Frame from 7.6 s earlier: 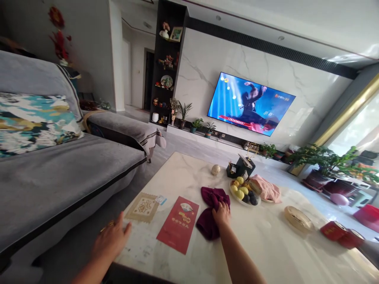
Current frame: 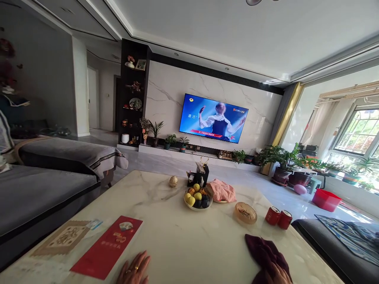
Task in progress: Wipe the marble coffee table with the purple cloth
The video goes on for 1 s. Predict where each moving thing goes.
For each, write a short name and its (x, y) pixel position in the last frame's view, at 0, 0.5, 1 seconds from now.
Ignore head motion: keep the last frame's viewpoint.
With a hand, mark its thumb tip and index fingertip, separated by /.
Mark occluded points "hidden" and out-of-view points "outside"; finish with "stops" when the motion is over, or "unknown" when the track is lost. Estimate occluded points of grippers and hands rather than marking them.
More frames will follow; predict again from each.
purple cloth: (194, 258) (208, 256) (158, 252)

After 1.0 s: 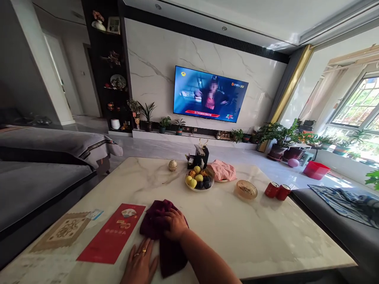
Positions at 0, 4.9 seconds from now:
purple cloth: (164, 233) (182, 251)

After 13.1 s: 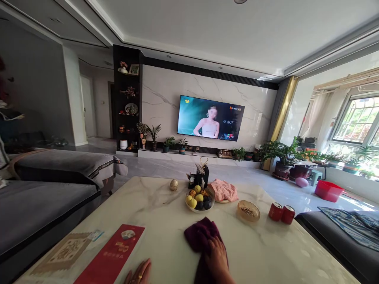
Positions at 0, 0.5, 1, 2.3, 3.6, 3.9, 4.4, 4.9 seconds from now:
purple cloth: (204, 243) (253, 256) (238, 264) (157, 280) (226, 224) (228, 227) (260, 255) (239, 261)
right hand: (207, 256)/(204, 241) (253, 260)/(252, 250) (238, 265)/(240, 255) outside/(156, 270) (224, 216)/(227, 213) (228, 220)/(231, 217) (257, 252)/(256, 243) (229, 261)/(230, 252)

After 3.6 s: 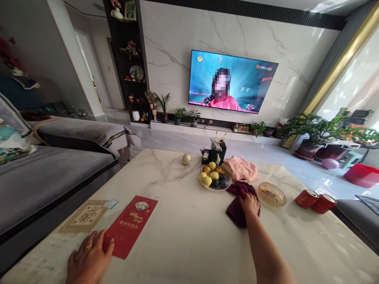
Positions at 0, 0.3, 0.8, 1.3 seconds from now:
purple cloth: (241, 203) (244, 206) (281, 241) (257, 245)
right hand: (240, 195)/(243, 192) (245, 200)/(247, 197) (279, 239)/(276, 228) (246, 243)/(246, 233)

